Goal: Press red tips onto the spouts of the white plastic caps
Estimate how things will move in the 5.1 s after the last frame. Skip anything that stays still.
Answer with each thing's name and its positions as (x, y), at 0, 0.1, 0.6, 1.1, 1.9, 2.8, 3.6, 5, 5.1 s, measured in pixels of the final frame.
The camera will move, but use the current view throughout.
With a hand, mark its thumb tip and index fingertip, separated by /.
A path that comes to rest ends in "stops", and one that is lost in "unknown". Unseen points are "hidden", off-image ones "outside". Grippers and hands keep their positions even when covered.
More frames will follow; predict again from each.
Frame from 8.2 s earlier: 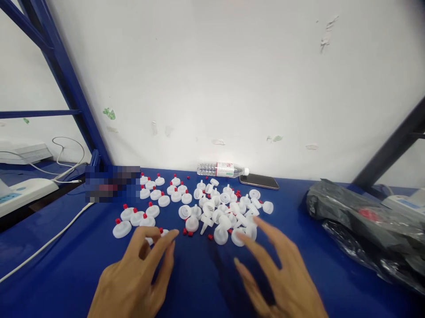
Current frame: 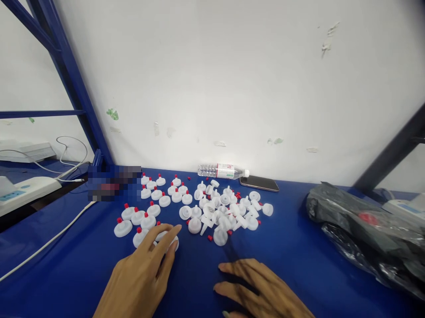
white plastic spout cap: (220, 236) (220, 236) (220, 236) (220, 236) (220, 236) (220, 236) (220, 236) (220, 276) (220, 277)
small red tip: (210, 238) (210, 238) (210, 238) (210, 238) (210, 238) (210, 238) hidden (220, 265) (220, 265)
left hand: (170, 244)/(179, 229) (172, 244)/(180, 227) (192, 281)/(195, 280) (191, 278)/(196, 276) (192, 277)/(192, 283) (193, 277)/(190, 289) (189, 256)/(209, 236) (212, 264)/(225, 265) (212, 266)/(225, 268)
right hand: (228, 315)/(218, 291) (230, 314)/(220, 290) (232, 311)/(221, 289) (227, 310)/(219, 289) (227, 310)/(218, 289) (228, 312)/(219, 292) (240, 274)/(229, 248) (231, 289)/(219, 261) (231, 291)/(220, 263)

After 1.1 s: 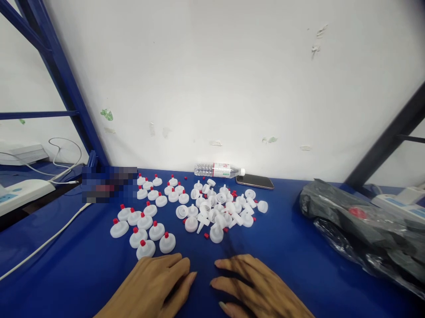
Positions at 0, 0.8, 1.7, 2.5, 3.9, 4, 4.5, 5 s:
white plastic spout cap: (216, 233) (216, 233) (216, 233) (216, 233) (215, 271) (215, 272) (218, 280) (224, 263)
small red tip: (206, 236) (206, 236) (206, 236) hidden (215, 261) (216, 261) (213, 261) (211, 262)
left hand: (188, 275)/(193, 273) (188, 274)/(189, 280) (189, 273)/(187, 286) (186, 254)/(206, 234) (208, 260)/(220, 261) (208, 262)/(220, 264) (213, 270)/(224, 272) (209, 262)/(220, 266)
right hand: (222, 303)/(214, 283) (222, 304)/(214, 284) (223, 305)/(215, 286) (235, 269)/(224, 245) (224, 283)/(214, 257) (225, 284)/(215, 259) (225, 289)/(220, 266) (225, 273)/(221, 251)

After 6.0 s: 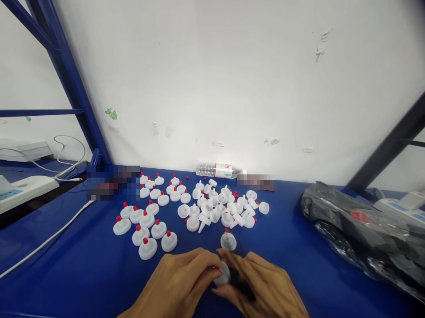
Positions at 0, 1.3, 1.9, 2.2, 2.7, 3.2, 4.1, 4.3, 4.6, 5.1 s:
white plastic spout cap: (222, 274) (177, 239) (181, 240) stops
white plastic spout cap: (228, 241) (228, 241) (207, 251) (212, 262) (211, 263) (210, 262) (224, 279) stops
small red tip: (216, 268) hidden (181, 232) stops
small red tip: (227, 230) (227, 230) (227, 230) (224, 240) (218, 260) (221, 265) (222, 263) hidden hidden hidden
left hand: (212, 267)/(222, 272) (169, 244)/(191, 221) (208, 260)/(216, 250) (216, 265)/(217, 253) (214, 265)/(208, 264) (207, 264)/(205, 267) (225, 284)/(222, 282) (225, 285)/(226, 279) stops
right hand: (222, 287)/(219, 254) (233, 260)/(225, 232) (238, 261)/(221, 243) (232, 262)/(217, 245) (231, 264)/(222, 250) (225, 268)/(223, 269) (233, 271)/(222, 269) (232, 272)/(225, 275) (234, 274)/(223, 273) (235, 273)/(223, 272)

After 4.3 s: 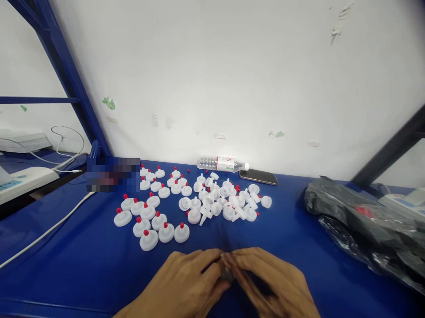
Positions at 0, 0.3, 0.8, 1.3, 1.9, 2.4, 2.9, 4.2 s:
white plastic spout cap: (226, 272) (226, 271) (226, 271) (226, 269) (228, 269) (213, 256) (196, 244) (192, 243)
left hand: (227, 277)/(227, 271) (226, 280)/(226, 272) (226, 279)/(227, 271) (219, 268)/(225, 264) (224, 274)/(233, 266) (209, 251)/(213, 257) (195, 245)/(205, 247) (178, 249)/(197, 239)
right hand: (233, 265)/(226, 268) (236, 267)/(224, 266) (236, 266)/(224, 265) (234, 268)/(226, 269) (237, 266)/(224, 243) (227, 272)/(217, 252) (226, 272)/(214, 264) (227, 276)/(213, 264)

